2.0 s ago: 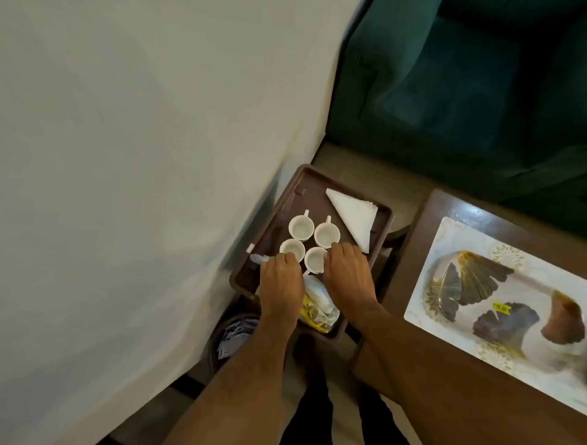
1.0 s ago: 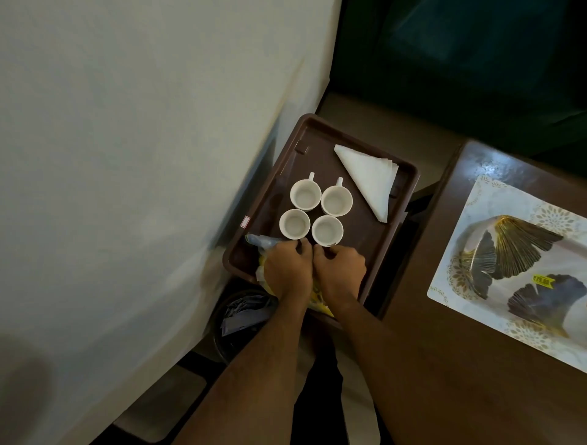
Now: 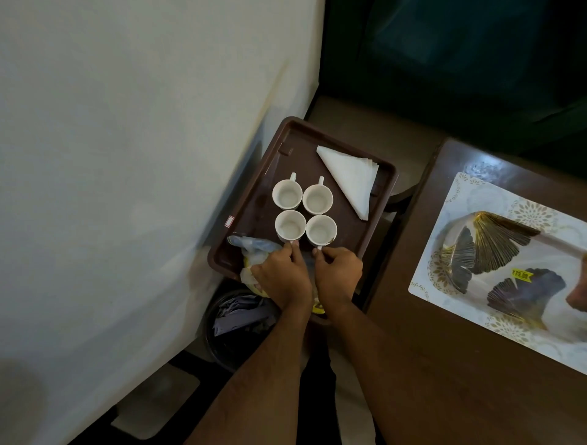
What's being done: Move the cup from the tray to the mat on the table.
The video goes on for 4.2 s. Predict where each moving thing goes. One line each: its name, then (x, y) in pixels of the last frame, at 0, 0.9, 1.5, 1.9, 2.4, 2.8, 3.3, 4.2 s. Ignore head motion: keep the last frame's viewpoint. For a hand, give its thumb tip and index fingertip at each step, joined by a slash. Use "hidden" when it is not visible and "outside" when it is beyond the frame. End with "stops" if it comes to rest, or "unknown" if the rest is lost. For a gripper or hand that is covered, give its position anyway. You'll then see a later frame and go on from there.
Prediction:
white cup: (290, 225) (419, 238) (511, 270) (517, 280) (516, 281) (521, 284) stops
white cup: (321, 230) (452, 248) (548, 286) (554, 295) stops
left hand: (294, 244)/(298, 259) (423, 257)/(421, 275) (513, 288)/(505, 300) (517, 300)/(514, 314) (517, 300)/(510, 314) (528, 299)/(510, 300) (462, 252)/(442, 236) (285, 184)/(291, 170)
right hand: (318, 249)/(315, 257) (448, 270)/(442, 279) (537, 307)/(534, 321) (547, 316)/(542, 325) (545, 316)/(539, 320) (564, 313)/(570, 320) (484, 261)/(500, 250) (336, 212)/(322, 174)

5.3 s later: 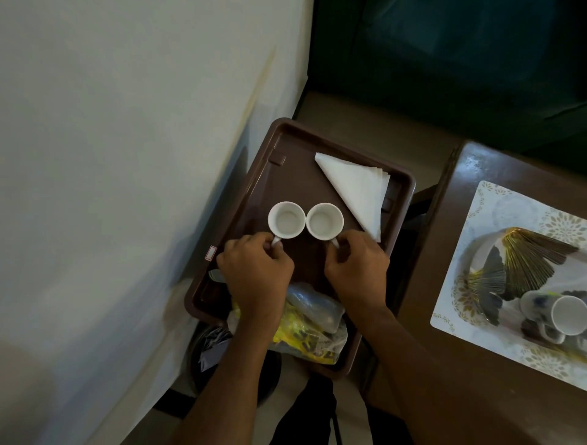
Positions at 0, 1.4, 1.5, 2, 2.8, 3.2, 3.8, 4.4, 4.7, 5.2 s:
white cup: (287, 220) (482, 233) (513, 239) outside (574, 263) outside outside (580, 269) (577, 270) (573, 267)
white cup: (325, 221) (523, 243) (555, 251) outside outside outside outside outside outside outside
left hand: (275, 243)/(274, 243) (485, 258)/(477, 266) (517, 265)/(506, 272) outside/(586, 278) (562, 271)/(544, 276) outside/(583, 241) (584, 286)/outside outside/(579, 242) outside/(578, 247) outside/(575, 244)
right hand: (336, 246)/(340, 249) (525, 269)/(520, 277) (558, 278)/(554, 286) outside outside outside outside outside outside outside

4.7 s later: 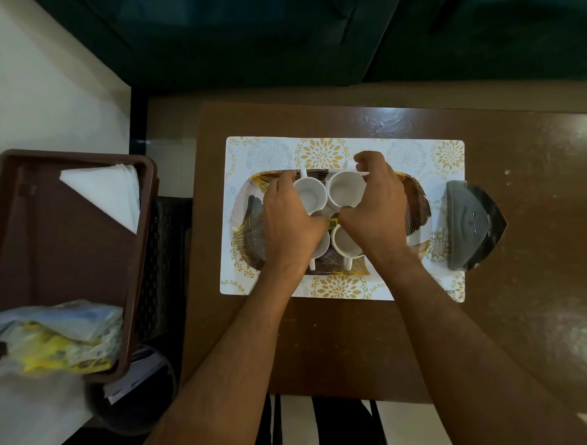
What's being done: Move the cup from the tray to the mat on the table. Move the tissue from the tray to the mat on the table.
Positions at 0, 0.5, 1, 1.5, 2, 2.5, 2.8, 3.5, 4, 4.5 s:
white cup: (321, 243) (321, 243) (321, 243) (312, 239) (312, 237) (309, 237) stops
folded white tissue: (108, 190) (108, 190) (108, 190) (108, 190) (108, 190) (108, 190) (108, 190) (108, 190) (100, 189) (70, 200)
left hand: (321, 210)/(296, 174) (322, 204)/(298, 171) (322, 203)/(291, 167) (330, 254)/(298, 219) (325, 251)/(303, 220) (319, 245)/(285, 209) (242, 226)/(209, 193) (88, 207)/(68, 196) (88, 196)/(78, 193) (53, 198)/(46, 191)
right hand: (339, 206)/(359, 161) (334, 207)/(364, 163) (337, 207)/(369, 164) (339, 253)/(367, 214) (338, 254)/(360, 218) (332, 243)/(368, 209) (249, 226)/(279, 192) (109, 186)/(116, 176) (114, 191)/(115, 165) (82, 181)/(94, 169)

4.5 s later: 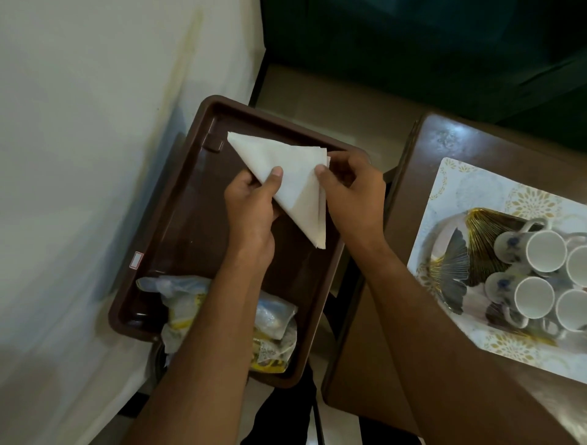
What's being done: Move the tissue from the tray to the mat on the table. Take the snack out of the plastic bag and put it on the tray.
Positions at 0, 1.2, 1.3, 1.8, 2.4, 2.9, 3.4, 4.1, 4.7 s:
folded white tissue: (292, 178) (556, 276) (583, 278) outside outside outside outside hidden hidden
clear plastic zip bag: (191, 310) (191, 310) (191, 310) (191, 310) (191, 310) (191, 310) (191, 310) (191, 310) (199, 293)
left hand: (280, 172)/(276, 162) (536, 235)/(532, 232) (567, 238)/(563, 239) outside outside outside outside (414, 275)/(409, 249) (229, 304)/(223, 281)
right hand: (323, 165)/(331, 153) (577, 277)/outside outside outside outside outside outside (464, 282)/(463, 262) (238, 323)/(239, 293)

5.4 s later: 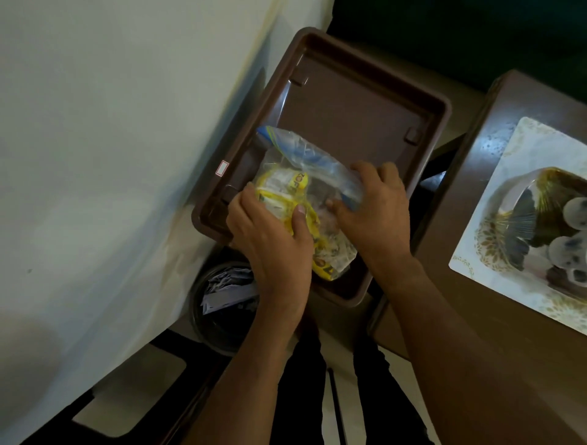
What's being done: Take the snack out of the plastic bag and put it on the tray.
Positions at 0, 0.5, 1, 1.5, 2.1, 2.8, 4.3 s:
clear plastic zip bag: (305, 197) (314, 193) (314, 179) (339, 179) (343, 143) (340, 130) (327, 119)
left hand: (301, 205)/(252, 184) (308, 200)/(266, 204) (313, 180)/(272, 164) (347, 160)/(344, 107) (294, 140)/(259, 123) (284, 99)/(283, 100) (275, 81)/(247, 58)
right hand: (332, 199)/(352, 170) (392, 173)/(398, 157) (377, 193)/(374, 183) (366, 146)/(375, 100) (406, 120)/(411, 121) (443, 104)/(436, 102) (364, 149)/(379, 84)

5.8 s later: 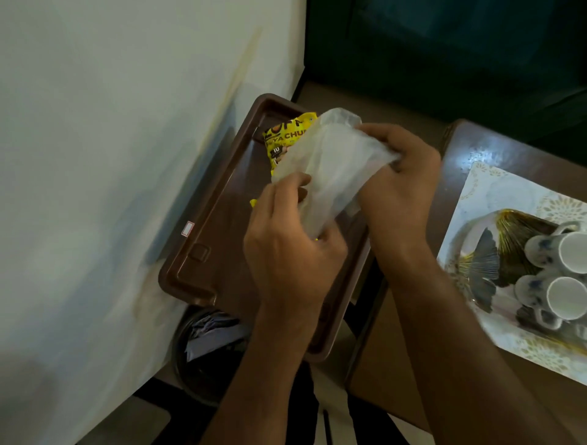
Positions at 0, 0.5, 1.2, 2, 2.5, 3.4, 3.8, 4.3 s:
clear plastic zip bag: (328, 170) (315, 211) (267, 258) (186, 310) (166, 357) (221, 368) (218, 364) hidden
left hand: (327, 205)/(304, 177) (277, 199)/(308, 203) (267, 254)/(257, 229) (163, 328)/(178, 296) (169, 357)/(153, 355) (228, 381)/(200, 370) (218, 373)/(194, 359) (179, 362)/(144, 339)
right hand: (367, 168)/(357, 131) (334, 221)/(317, 198) (285, 278)/(291, 230) (216, 300)/(205, 296) (172, 346)/(173, 340) (230, 378)/(229, 354) (232, 368)/(226, 357) (183, 362)/(172, 334)

